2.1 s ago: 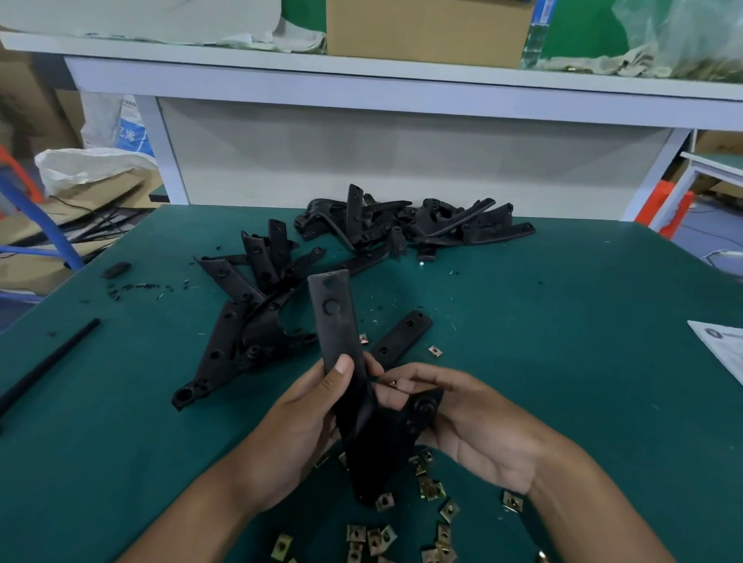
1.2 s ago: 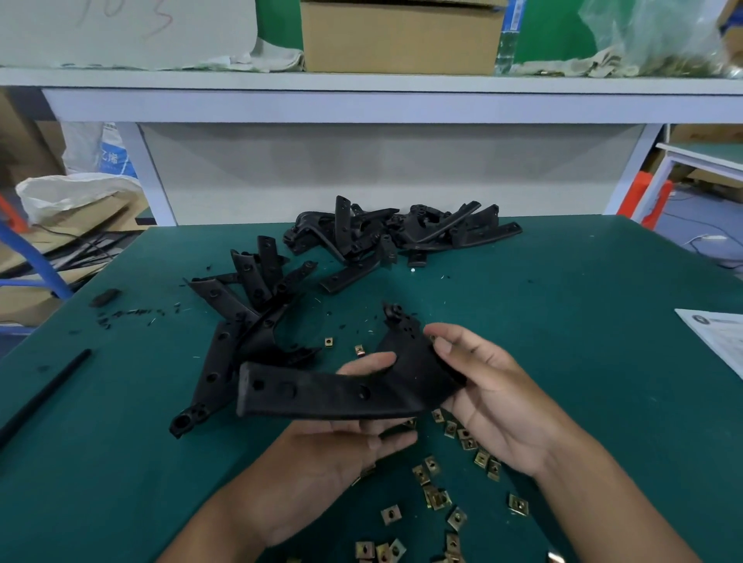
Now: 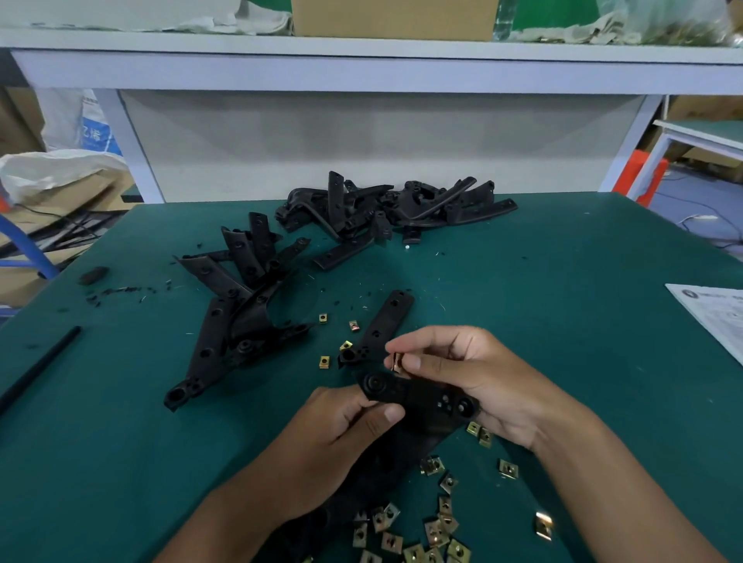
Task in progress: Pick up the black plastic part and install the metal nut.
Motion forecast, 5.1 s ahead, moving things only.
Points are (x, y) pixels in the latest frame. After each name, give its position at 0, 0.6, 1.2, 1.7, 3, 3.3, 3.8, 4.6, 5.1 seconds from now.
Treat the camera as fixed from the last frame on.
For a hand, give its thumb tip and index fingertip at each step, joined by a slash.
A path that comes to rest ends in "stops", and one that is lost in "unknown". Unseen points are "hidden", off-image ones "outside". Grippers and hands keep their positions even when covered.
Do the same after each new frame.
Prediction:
black plastic bracket: (389, 455) (389, 458) (390, 452) (383, 455) (348, 393) (376, 415) (384, 424) (372, 426) (377, 423)
brass clip nut: (397, 362) (401, 370) (404, 361) (400, 372) (325, 331) (360, 357) (365, 364) (355, 363) (354, 360)
brass clip nut: hidden hidden hidden hidden hidden (414, 338) (409, 338) (403, 354) (405, 351)
left hand: (402, 404)/(387, 439) (402, 405)/(364, 445) (400, 403)/(361, 437) (401, 403)/(382, 443) (349, 352)/(336, 382) (384, 375)/(348, 419) (391, 392)/(349, 425) (393, 386)/(387, 400) (388, 383)/(367, 410)
right hand: (403, 357)/(384, 346) (406, 369)/(399, 358) (408, 358)/(403, 352) (402, 367)/(397, 364) (400, 395)/(400, 388) (419, 332)/(398, 324) (418, 333)/(400, 323) (409, 346)/(392, 339) (414, 339)/(398, 337)

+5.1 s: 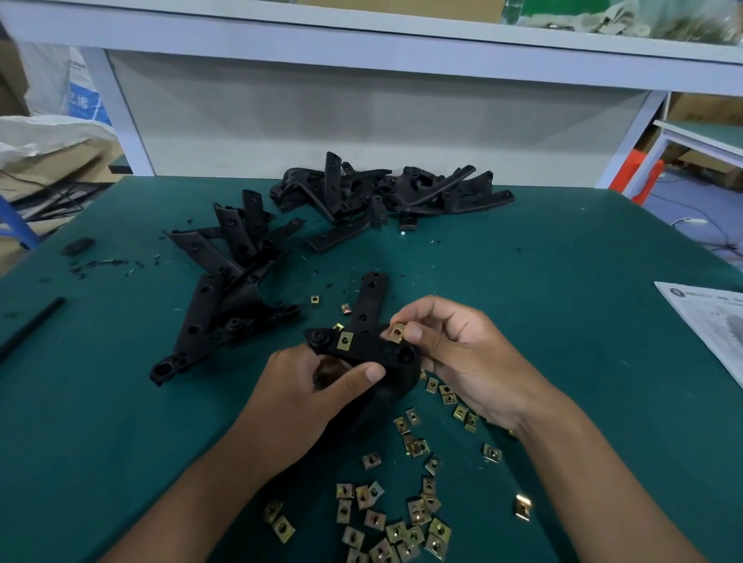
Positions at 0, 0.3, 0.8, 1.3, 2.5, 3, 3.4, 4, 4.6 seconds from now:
black plastic bracket: (366, 404) (365, 409) (359, 417) (355, 371) (460, 435) hidden hidden hidden hidden
black plastic bracket: (368, 308) (368, 308) (368, 308) (368, 308) (368, 308) (368, 308) (368, 308) (371, 311) (352, 322)
brass clip nut: (345, 341) (348, 343) (349, 347) (337, 320) (433, 334) hidden hidden hidden hidden
brass clip nut: (397, 333) (394, 336) (393, 354) (380, 314) (494, 331) hidden hidden hidden hidden
left hand: (378, 364)/(356, 392) (384, 366)/(364, 417) (381, 371)/(354, 416) (349, 341)/(355, 324) (445, 363)/(429, 328) outside (710, 544)/(644, 543) (348, 334)/(342, 322) (369, 359)/(351, 344)
right hand: (407, 322)/(391, 319) (401, 325)/(392, 326) (402, 338)/(385, 337) (382, 334)/(377, 304) (493, 350)/(486, 309) outside unknown

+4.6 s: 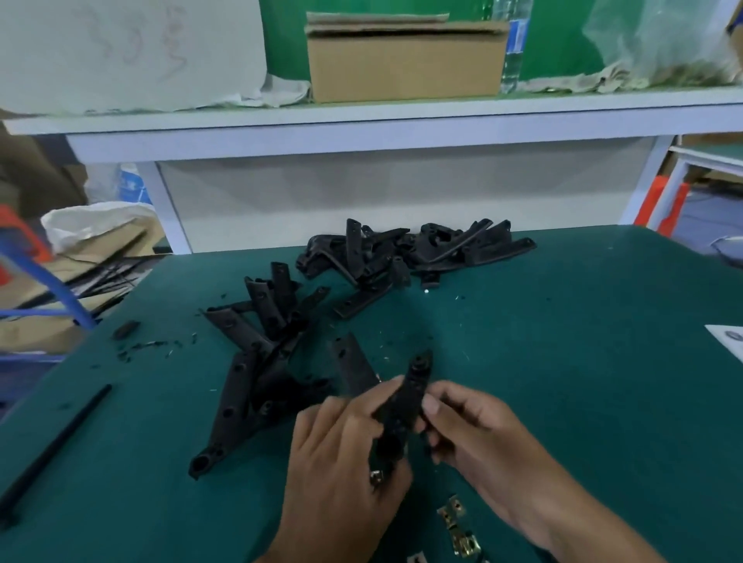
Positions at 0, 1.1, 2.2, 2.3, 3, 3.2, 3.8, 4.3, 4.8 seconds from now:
black plastic bracket: (385, 412) (421, 522) (413, 533) (412, 533) (396, 511) (386, 515) (387, 525) (401, 511) (401, 501)
brass clip nut: hidden (447, 384) (420, 436) (417, 437) (406, 415) (403, 414) (404, 436) (399, 429) (395, 421)
left hand: (404, 446)/(385, 432) (428, 460)/(422, 440) (457, 495)/(400, 436) (454, 489)/(401, 435) (420, 456)/(412, 403) (415, 451)/(404, 408) (418, 457)/(401, 425) (411, 449)/(398, 421) (408, 443)/(397, 406)
right hand: (421, 399)/(409, 417) (448, 383)/(442, 378) (422, 435)/(422, 431) (415, 435)/(418, 435) (419, 427)/(405, 404) (415, 425)/(402, 407) (409, 429)/(400, 430) (458, 403)/(441, 371) (454, 386)/(451, 359)

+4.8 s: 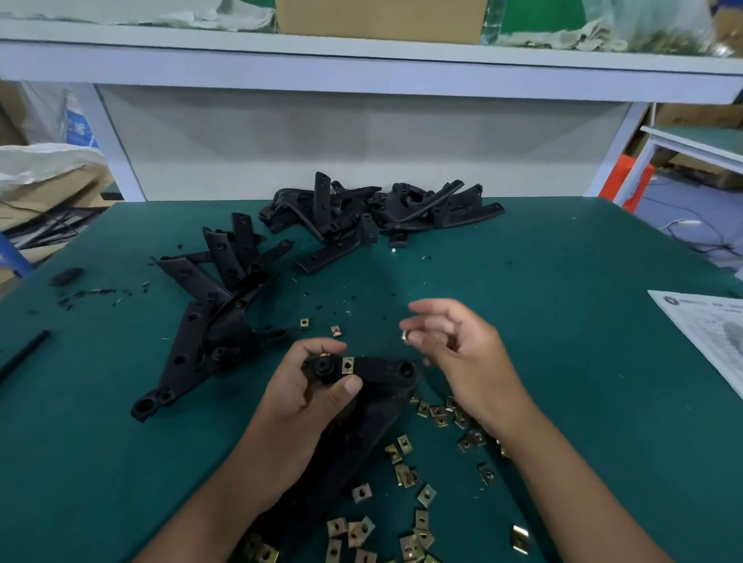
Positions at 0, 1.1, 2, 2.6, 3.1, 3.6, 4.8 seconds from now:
black plastic bracket: (351, 439) (338, 460) (332, 460) (329, 459) (327, 460) (326, 457) (325, 443)
brass clip nut: (348, 366) (343, 385) (337, 386) (333, 382) (335, 384) (328, 381) (314, 367)
brass clip nut: (405, 337) (383, 367) (381, 370) (379, 363) (379, 368) (373, 370) (358, 362)
left hand: (359, 386)/(352, 352) (383, 418)/(382, 401) (381, 405)/(372, 398) (379, 400)/(365, 364) (375, 406)/(371, 354) (373, 397)/(366, 354) (362, 377)/(353, 352)
right hand: (410, 335)/(409, 309) (386, 367)/(377, 351) (384, 368)/(377, 357) (375, 352)/(372, 359) (376, 359)/(378, 366) (378, 363)/(379, 371) (361, 377)/(360, 350)

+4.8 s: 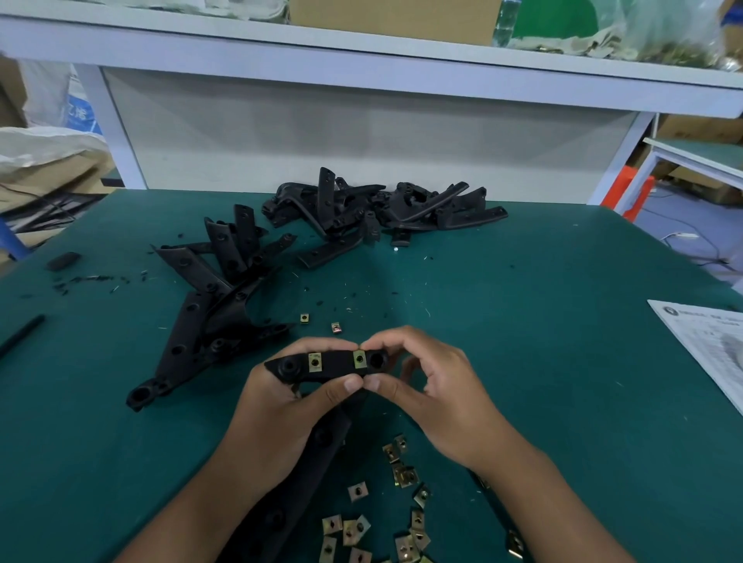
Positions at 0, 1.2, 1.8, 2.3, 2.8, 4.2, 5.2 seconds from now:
black plastic bracket: (323, 439) (340, 430) outside hidden hidden hidden hidden
black plastic bracket: (186, 337) (186, 337) (186, 337) (186, 337) (204, 321) (301, 350) (354, 362)
brass clip nut: (315, 362) (327, 344) outside hidden hidden hidden hidden
brass clip nut: (360, 359) (376, 338) hidden hidden hidden hidden hidden
brass clip nut: hidden hidden hidden hidden hidden (365, 360) (412, 329)
left hand: (363, 374)/(354, 349) (354, 376)/(349, 334) unknown
right hand: (362, 374)/(362, 347) (379, 358)/(381, 324) unknown

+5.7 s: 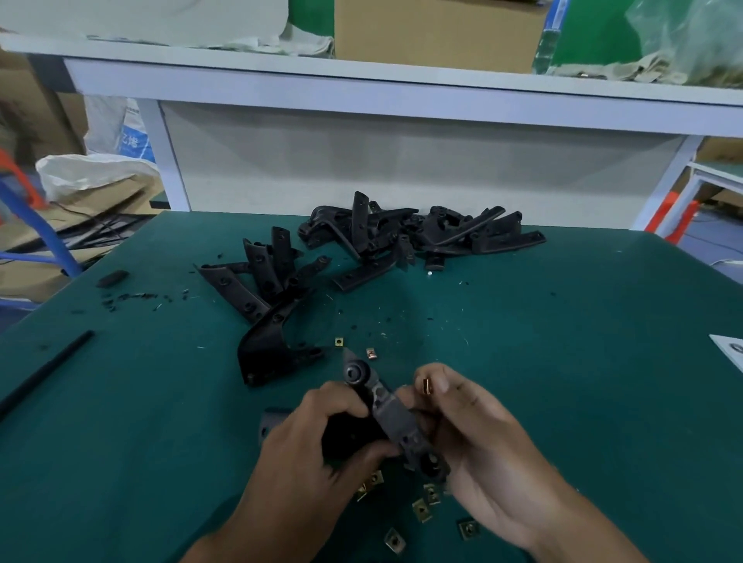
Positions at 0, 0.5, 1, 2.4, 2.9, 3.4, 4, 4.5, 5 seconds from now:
black plastic bracket: (354, 432) (364, 434) (363, 439) (348, 434) (324, 409) (335, 410) (348, 409) (352, 414) (354, 398)
brass clip nut: (427, 385) (412, 382) (407, 386) (375, 402) (337, 362) (340, 366) (349, 372) (356, 377) hidden
left hand: (400, 449)/(372, 404) (401, 437)/(387, 398) (403, 442)/(392, 404) (392, 433)/(391, 378) (378, 405)/(346, 344) (378, 410)/(349, 347) (385, 409)/(359, 347) (391, 419)/(364, 354) (397, 424)/(370, 361)
right hand: (429, 373)/(414, 390) (421, 385)/(408, 371) (419, 393)/(408, 378) (387, 420)/(378, 395) (385, 465)/(375, 433) (412, 396)/(402, 386) (423, 385)/(411, 369) (420, 397)/(409, 381) (412, 392)/(401, 375)

